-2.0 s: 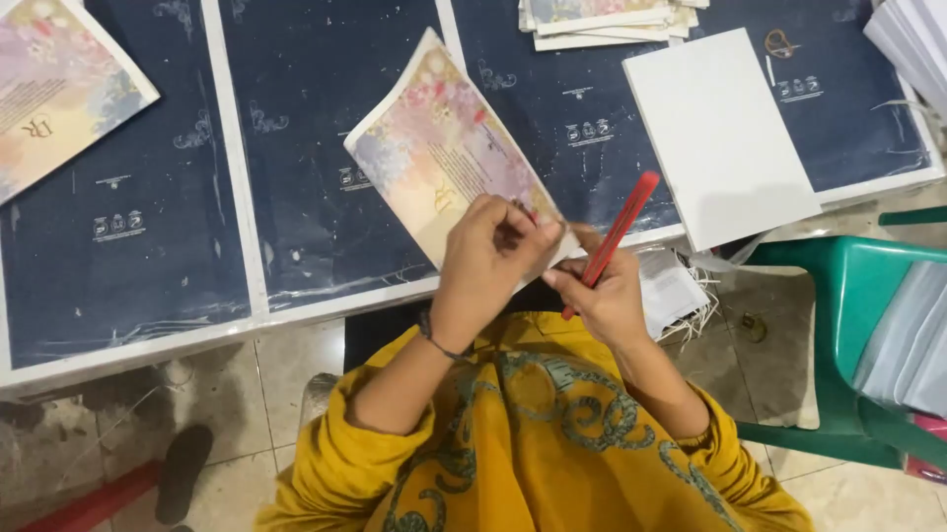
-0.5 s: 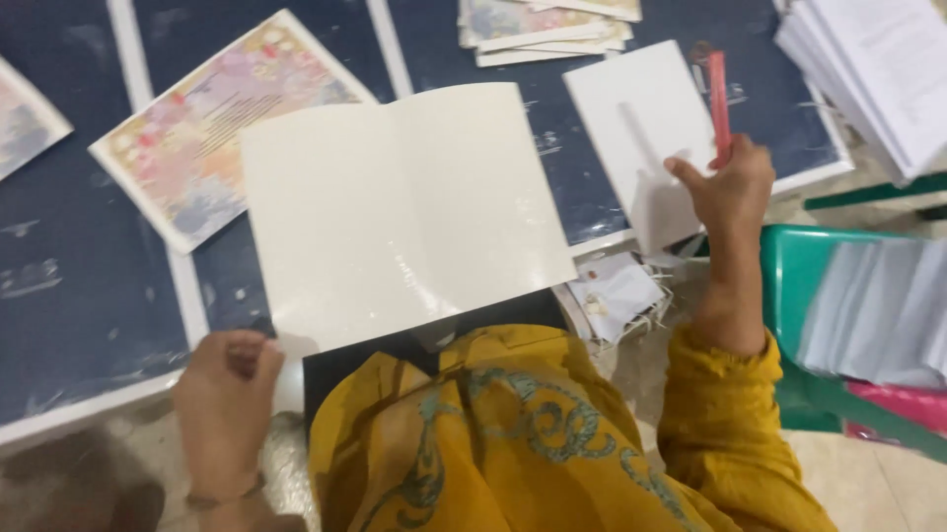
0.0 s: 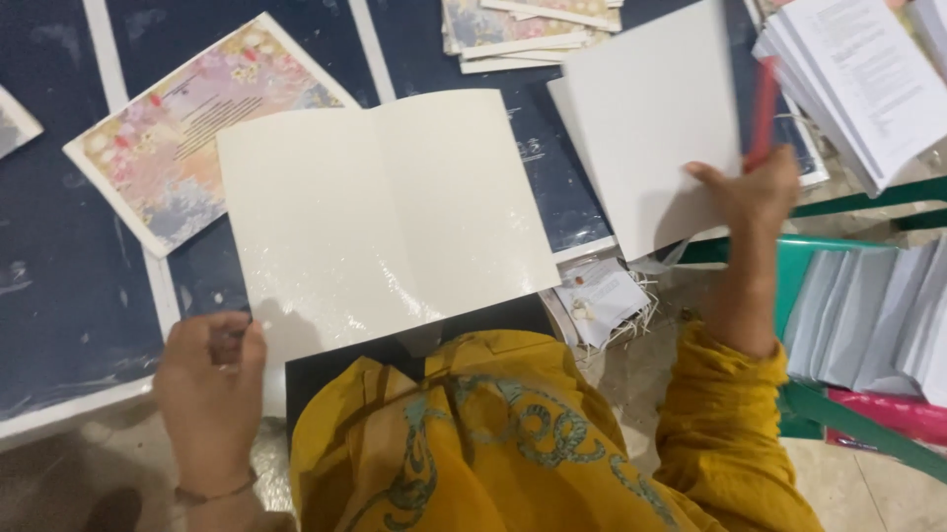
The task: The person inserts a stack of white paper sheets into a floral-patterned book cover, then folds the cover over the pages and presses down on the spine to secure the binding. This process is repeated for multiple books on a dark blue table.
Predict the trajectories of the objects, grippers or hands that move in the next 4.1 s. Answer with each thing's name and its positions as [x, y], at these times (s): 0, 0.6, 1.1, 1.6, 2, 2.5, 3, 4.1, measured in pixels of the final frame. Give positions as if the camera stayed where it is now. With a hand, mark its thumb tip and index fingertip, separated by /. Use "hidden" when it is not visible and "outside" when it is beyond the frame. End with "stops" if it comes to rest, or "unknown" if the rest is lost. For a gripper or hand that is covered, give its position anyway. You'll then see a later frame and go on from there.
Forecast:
red folding stick: [762, 118] [587, 177] [570, 175] [530, 171] [524, 167] [535, 224] [490, 195] [545, 196]
floral book cover: [388, 219] [311, 221] [320, 220] [361, 221] [353, 214] [461, 189] [443, 176] [448, 181]
white paper insert: [656, 126] [454, 193] [450, 192] [457, 198] [457, 193] hidden hidden hidden
left hand: [256, 334]/[241, 326] [415, 287]/[410, 289] [421, 291]/[411, 262] [439, 400]/[450, 375] [343, 307]/[323, 274] [510, 265]/[472, 203] [517, 352]/[528, 285] [439, 282]/[437, 267]
right hand: [689, 161]/[754, 166] [527, 218]/[568, 249] [524, 216]/[544, 197] [518, 234]/[540, 215] [516, 226]/[538, 210] [538, 264]/[540, 219] [524, 227]/[507, 202] [524, 245]/[548, 254]

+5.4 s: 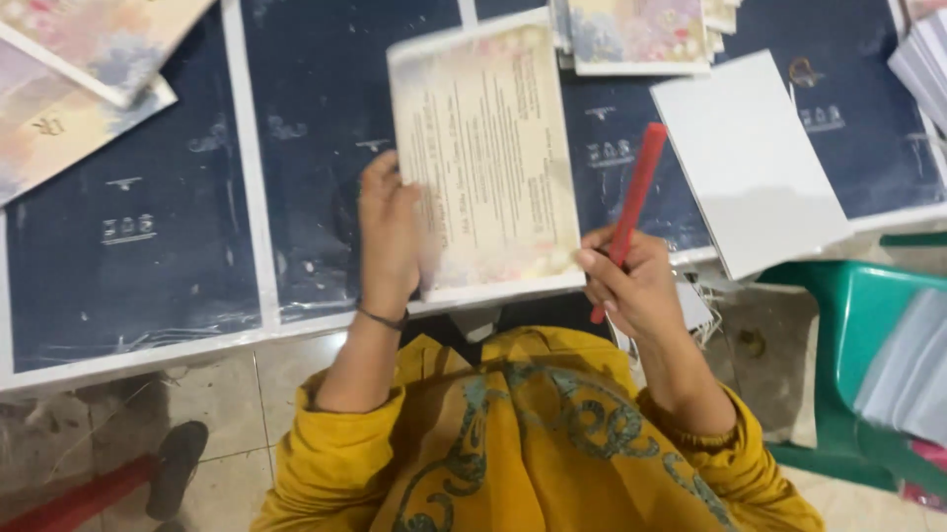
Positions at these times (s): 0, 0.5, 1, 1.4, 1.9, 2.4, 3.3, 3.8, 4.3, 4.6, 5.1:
red folding stick: [627, 219] [604, 249] [599, 246] [598, 249] [609, 252] [618, 255] [668, 182] [859, 120] [759, 205] [648, 177] [633, 178]
floral book cover: [485, 160] [481, 176] [484, 178] [475, 179] [473, 180] [476, 190] [438, 215] [442, 203] [417, 210] [388, 211] [388, 209]
white paper insert: [749, 163] [749, 163] [749, 163] [749, 163] [749, 163] [749, 163] [749, 163] [753, 149] [610, 180] [501, 202] [498, 196]
left hand: [415, 189]/[400, 154] [559, 272]/[534, 273] [548, 296]/[541, 280] [543, 300]/[535, 284] [548, 302]/[533, 280] [551, 299]/[539, 283] [321, 347]/[302, 362] [315, 309]/[307, 312] [490, 291]/[475, 242] [464, 283]/[452, 253] [465, 283]/[456, 253]
right hand: [580, 253]/[578, 246] [555, 275]/[555, 262] [553, 280]/[557, 266] [554, 284]/[554, 267] [551, 301]/[555, 284] [563, 293]/[563, 286] [660, 229]/[666, 222] [775, 166]/[866, 161] [671, 218]/[704, 197] [587, 213]/[607, 207] [581, 216]/[602, 210]

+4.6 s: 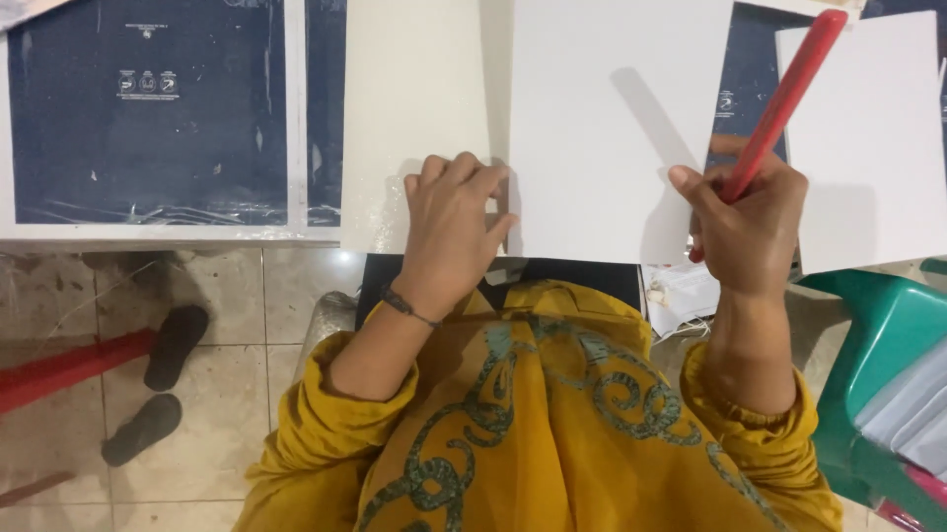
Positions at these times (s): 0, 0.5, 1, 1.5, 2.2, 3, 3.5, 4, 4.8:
red folding stick: [767, 133] [739, 133] [668, 121] [649, 116] [622, 161] [478, 160] [709, 121] outside [646, 94]
floral book cover: [444, 118] [444, 116] [474, 125] [471, 122] [567, 109] [550, 103] [562, 107] outside outside
white paper insert: [614, 121] [603, 116] [595, 130] [585, 127] hidden hidden hidden hidden hidden
left hand: [512, 218]/[507, 181] [512, 218]/[509, 182] [505, 244]/[529, 224] [418, 235]/[403, 191] [576, 252]/[598, 190] [556, 269]/[568, 247] [553, 232]/[558, 199] [158, 21]/outside [245, 40]/[276, 22]
right hand: [676, 163]/[702, 160] [662, 167]/[689, 164] [635, 182]/[667, 172] [624, 175]/[654, 168] [626, 207]/[648, 203] [529, 139]/[540, 118] [661, 141]/[653, 145] outside [594, 123]/[579, 111]

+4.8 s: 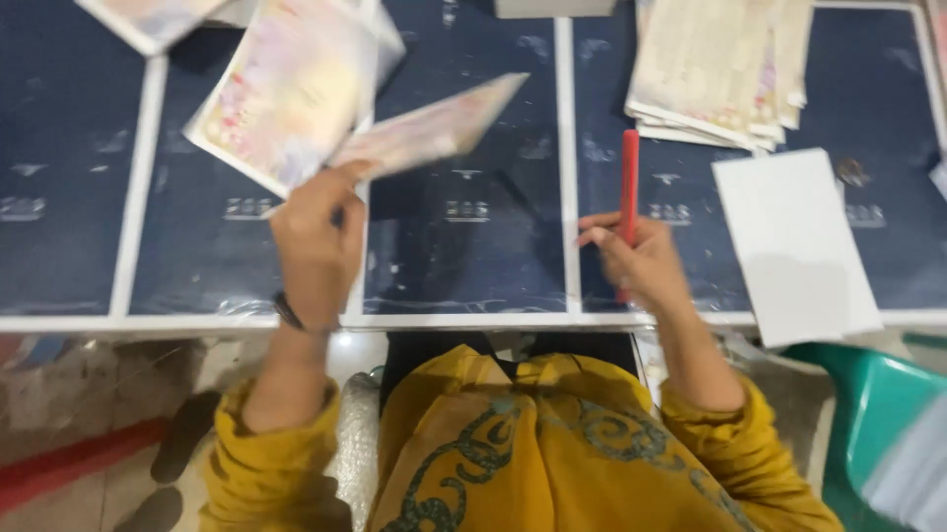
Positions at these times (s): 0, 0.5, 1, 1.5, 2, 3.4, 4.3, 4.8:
red folding stick: [627, 210] [654, 284] [633, 287] [626, 253] [647, 254] [749, 241] [669, 225] [650, 229]
floral book cover: [429, 129] [555, 214] [555, 229] [561, 233] [530, 242] [492, 237] [503, 238] [501, 241]
white paper insert: [796, 245] [796, 245] [796, 245] [796, 245] [796, 245] [626, 228] [591, 235] [583, 237]
left hand: [350, 187]/[374, 177] [574, 287]/[575, 285] [580, 303]/[578, 300] [567, 300]/[563, 293] [397, 309]/[400, 288] [546, 313]/[544, 290] [517, 320]/[527, 294] [471, 388]/[477, 346]
right hand: [590, 230]/[577, 221] [609, 297]/[596, 277] [583, 301]/[585, 292] [606, 300]/[608, 282] [649, 299]/[657, 282] [679, 266]/[700, 256] [639, 277]/[662, 266] [633, 274]/[655, 269]

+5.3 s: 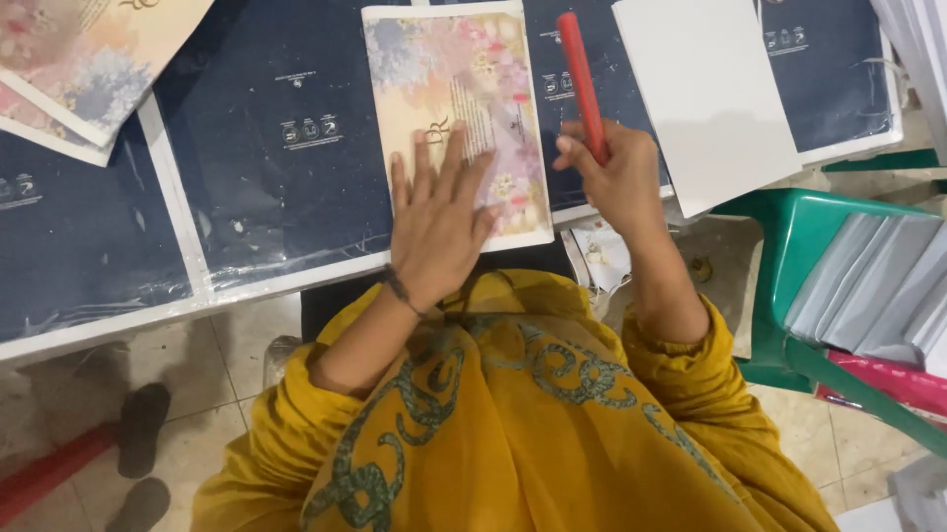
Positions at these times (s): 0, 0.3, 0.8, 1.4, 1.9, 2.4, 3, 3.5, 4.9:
red folding stick: [583, 92] [540, 175] [503, 165] [399, 198] [570, 96] outside [601, 116] [576, 183] [589, 189]
floral book cover: [456, 130] [456, 132] [461, 128] [450, 128] [471, 118] outside outside stops
floral book cover: hidden outside outside outside outside outside outside [467, 125] [479, 118]
left hand: [496, 203]/[493, 153] [513, 223]/[501, 162] [539, 298]/[545, 239] [453, 271]/[459, 240] [464, 264]/[454, 221] outside outside [509, 223]/[500, 218] [519, 263]/[521, 220]
right hand: [561, 143]/[564, 137] [537, 227]/[546, 174] [528, 148]/[521, 114] [420, 225]/[390, 197] [539, 166]/[551, 142] outside [571, 134]/[554, 127] [543, 201]/[537, 193] [539, 212]/[540, 205]

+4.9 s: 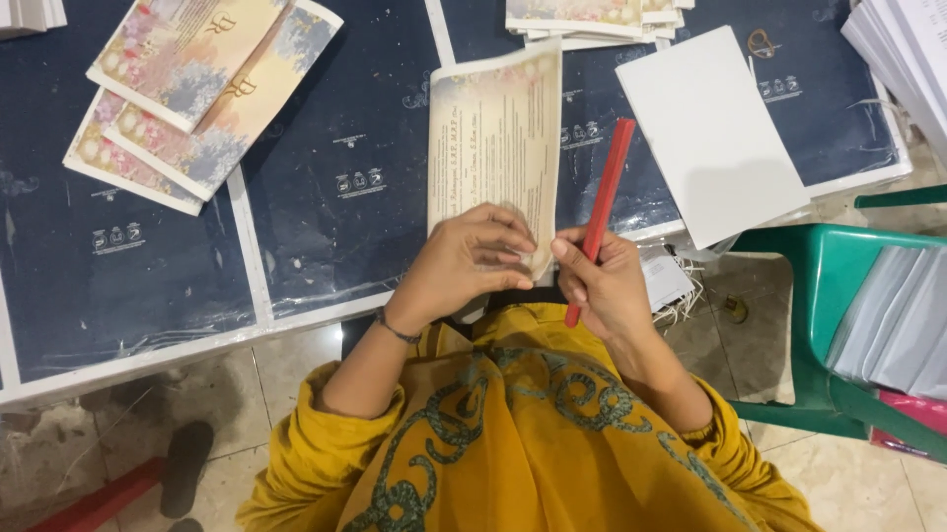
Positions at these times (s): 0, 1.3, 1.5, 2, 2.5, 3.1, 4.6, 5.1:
red folding stick: [599, 220] [598, 227] [605, 212] [660, 141] [797, 99] [827, 93] outside [667, 149]
floral book cover: [494, 160] [537, 174] [521, 169] [438, 201] [438, 196] [441, 192] [440, 190] [385, 201]
white paper insert: [712, 136] [712, 136] [712, 136] [712, 136] [693, 139] [721, 136] [854, 88] [533, 153]
left hand: [536, 286]/[536, 248] [560, 253]/[530, 234] [492, 217]/[489, 204] [330, 284]/[314, 278] [325, 260]/[314, 248] [333, 258]/[327, 244] [337, 226]/[328, 213] [479, 255]/[472, 236]
right hand: [554, 243]/[555, 236] [558, 247]/[565, 259] [560, 234]/[567, 240] [643, 185]/[663, 197] [734, 142]/[782, 152] [753, 140]/[818, 151] [863, 167]/[923, 176] [597, 190]/[623, 191]

